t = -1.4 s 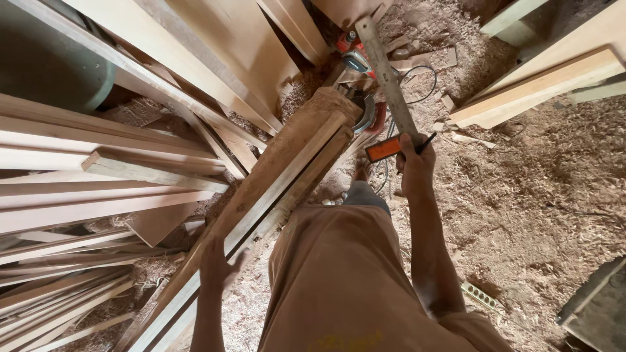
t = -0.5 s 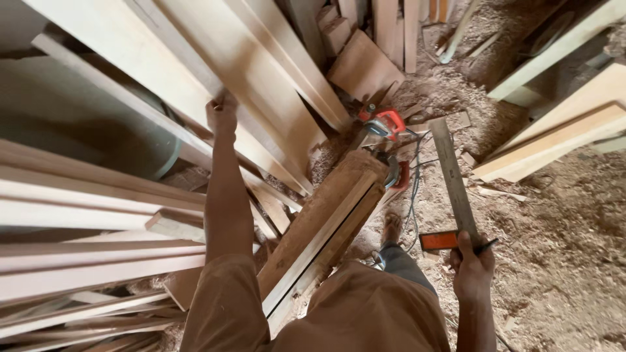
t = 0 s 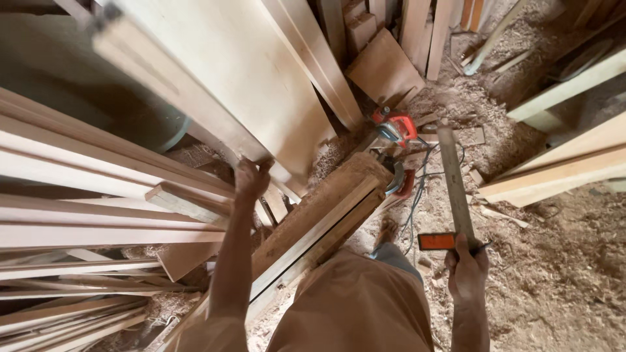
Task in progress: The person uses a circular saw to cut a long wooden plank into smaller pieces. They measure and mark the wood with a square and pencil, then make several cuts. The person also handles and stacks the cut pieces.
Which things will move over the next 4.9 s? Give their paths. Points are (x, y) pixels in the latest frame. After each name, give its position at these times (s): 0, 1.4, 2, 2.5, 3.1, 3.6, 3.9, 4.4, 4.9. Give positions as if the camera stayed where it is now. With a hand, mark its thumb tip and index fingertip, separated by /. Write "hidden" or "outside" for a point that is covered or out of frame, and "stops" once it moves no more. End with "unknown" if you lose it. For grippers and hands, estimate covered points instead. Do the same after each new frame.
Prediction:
steel try square with orange handle: (456, 200) (406, 183) (344, 186) (343, 182) (346, 183) (344, 183) (341, 186) (409, 163) (387, 174)
black pencil: (480, 247) (439, 229) (377, 213) (378, 209) (408, 190) (397, 202) (376, 213) (442, 202) (418, 212)
long wooden plank: (225, 135) (289, 260) (321, 246) (314, 247) (308, 243) (294, 246) (271, 251) (249, 259) (254, 273)
left hand: (271, 158)/(266, 158) (290, 280)/(278, 265) (363, 235)/(361, 207) (363, 235)/(359, 209) (363, 233)/(360, 206) (361, 234)/(358, 206) (341, 247)/(331, 220) (254, 273)/(249, 258) (270, 257)/(269, 252)
right hand: (462, 236)/(459, 243) (421, 221)/(420, 225) (360, 213)/(356, 214) (362, 210)/(356, 215) (391, 189)/(383, 196) (387, 193)/(384, 194) (367, 211)/(369, 215) (421, 197)/(421, 202) (399, 205)/(403, 213)

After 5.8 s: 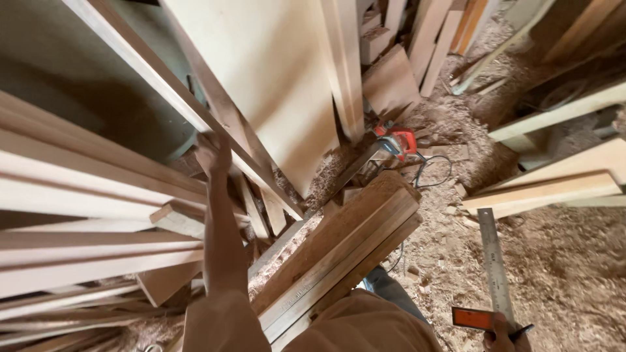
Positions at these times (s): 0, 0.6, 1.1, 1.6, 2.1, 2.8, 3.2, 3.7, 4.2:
steel try square with orange handle: (495, 274) (478, 214) (529, 228) (517, 209) (432, 214) (415, 204) (415, 202) (414, 200) (414, 205)
black pencil: (522, 331) (511, 256) (545, 269) (541, 255) (457, 247) (431, 228) (432, 228) (447, 213) (464, 218)
long wooden plank: (196, 112) (217, 204) (296, 255) (311, 284) (331, 282) (370, 279) (370, 278) (366, 278) (354, 274)
left hand: (225, 134)/(204, 135) (255, 214)/(243, 211) (312, 259)/(296, 236) (324, 308)/(307, 289) (355, 296)/(340, 272) (424, 254)/(421, 229) stops
right hand: (494, 311)/(491, 312) (489, 248)/(487, 258) (525, 260)/(524, 266) (518, 244)/(516, 250) (443, 244)/(441, 245) (420, 229)/(410, 229) (421, 229)/(411, 229) (449, 215)/(436, 213) (455, 217)/(444, 222)

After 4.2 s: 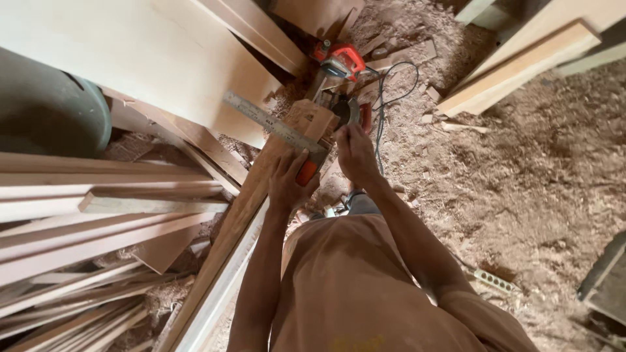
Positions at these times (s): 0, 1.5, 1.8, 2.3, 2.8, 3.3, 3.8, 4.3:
steel try square with orange handle: (284, 131) outside outside outside outside outside outside hidden
red and grey circular saw: (353, 113) (353, 113) (353, 113) (346, 114) (363, 124) (469, 88) (478, 83) (365, 131)
long wooden plank: (249, 225) hidden (266, 210) (262, 174) (253, 179) (251, 228) (246, 214) (246, 214)
long wooden plank: (245, 213) (325, 133) (301, 173) (286, 140) (273, 174) (265, 221) (258, 230) (264, 200)
left hand: (317, 176)/(305, 152) (300, 116)/(291, 119) (293, 146)/(286, 152) (290, 133)/(284, 140) (287, 142)/(280, 149) (293, 144)/(288, 154) (289, 193)/(271, 191) (297, 173)/(283, 175)
right hand: (334, 131)/(332, 139) outside outside (354, 119)/(353, 118) (360, 140)/(362, 138) (478, 97)/(467, 87) (488, 107)/(490, 79) (371, 162)/(368, 133)

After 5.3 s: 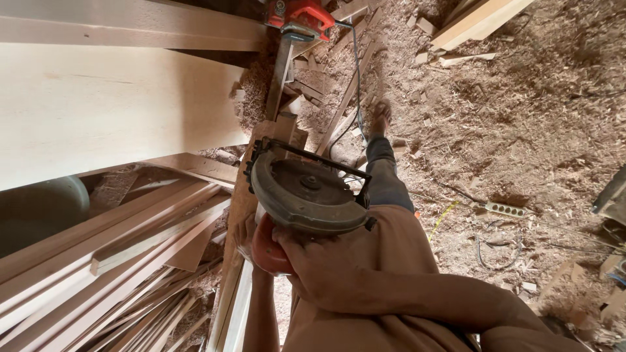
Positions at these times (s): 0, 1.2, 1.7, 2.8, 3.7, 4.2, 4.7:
red and grey circular saw: (301, 200) (294, 200) (290, 197) (275, 190) (321, 182) (480, 104) (484, 80)
long wooden plank: (248, 254) (247, 267) (247, 267) (242, 267) (252, 242) (256, 255) (248, 274)
left hand: (296, 228)/(283, 221) (290, 223)/(275, 217) (289, 221)/(274, 216) (294, 228)/(277, 222) (275, 218)/(257, 218) (261, 127)/(227, 123) (273, 241)/(246, 244)
right hand: (288, 275)/(277, 237) (274, 273)/(268, 237) (272, 267)/(265, 231) (255, 264)/(245, 224) (330, 248)/(312, 215) (455, 157)/(449, 128) (459, 139)/(453, 106)

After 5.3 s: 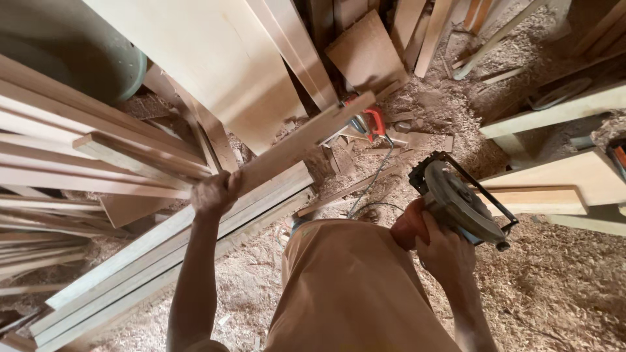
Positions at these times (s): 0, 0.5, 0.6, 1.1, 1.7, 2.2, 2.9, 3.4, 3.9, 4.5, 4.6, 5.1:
red and grey circular saw: (453, 203) (454, 227) (454, 231) (452, 231) (453, 234) (451, 212) (448, 217) (393, 212) (355, 198) (352, 198) (349, 197) (343, 194)
long wooden plank: (176, 230) (176, 230) (176, 230) (176, 230) (176, 230) (186, 231) (226, 221) (255, 201) (274, 198) (267, 202) stops
long wooden plank: (225, 188) (203, 105) (199, 97) (165, 70) (210, 82) stops
left hand: (240, 174)/(227, 186) (218, 124)/(191, 112) (217, 123)/(189, 110) (179, 80)/(152, 53) (247, 164)/(243, 154) (214, 223)/(202, 215) (255, 217)/(243, 212) (281, 203)/(263, 201) (281, 199)/(271, 191) (291, 205)/(284, 197) (291, 205)/(285, 197) (293, 198)/(286, 189)
right hand: (418, 237)/(426, 211) (419, 248)/(431, 227) (418, 250)/(430, 229) (415, 255)/(426, 233) (425, 256)/(437, 232) (430, 239)/(437, 214) (424, 242)/(429, 222) (385, 245)/(394, 226) (315, 240)/(332, 204) (310, 228)/(322, 197) (307, 229)/(319, 198) (302, 223)/(313, 194)

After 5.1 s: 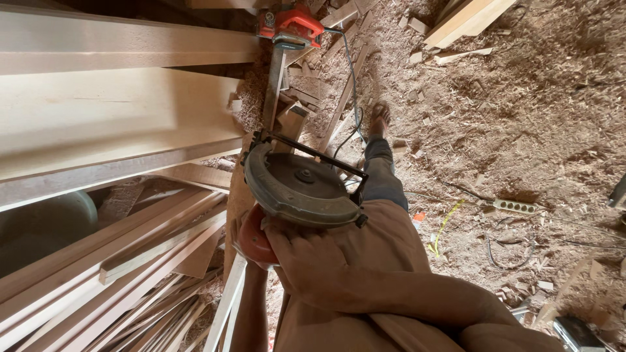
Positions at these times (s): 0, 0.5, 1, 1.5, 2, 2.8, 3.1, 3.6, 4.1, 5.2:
red and grey circular saw: (296, 196) (289, 192) (283, 187) (247, 170) (310, 165) (419, 121) (422, 122) (410, 128) (417, 116) (422, 125)
long wooden plank: (243, 249) (238, 253) (235, 253) (231, 270) (223, 245) (50, 301) (35, 261) (76, 222) stops
long wooden plank: (232, 313) (232, 313) (232, 313) (232, 313) (232, 313) (232, 313) (232, 313) (232, 313) (235, 291) (218, 272)
left hand: (271, 208)/(261, 202) (268, 204)/(258, 197) (263, 202)/(252, 193) (248, 194)/(233, 191) (230, 212)/(234, 215) (76, 272)/(76, 250) (84, 205)/(79, 213) (207, 203)/(193, 196) (274, 255)/(241, 250) (234, 258)/(211, 249)
right hand: (277, 261)/(267, 226) (266, 258)/(259, 219) (261, 254)/(249, 215) (215, 238)/(212, 200) (318, 237)/(306, 200) (406, 178)/(395, 151) (408, 176)/(397, 150) (397, 178)/(388, 160) (410, 176)/(397, 151) (413, 178)/(401, 154)

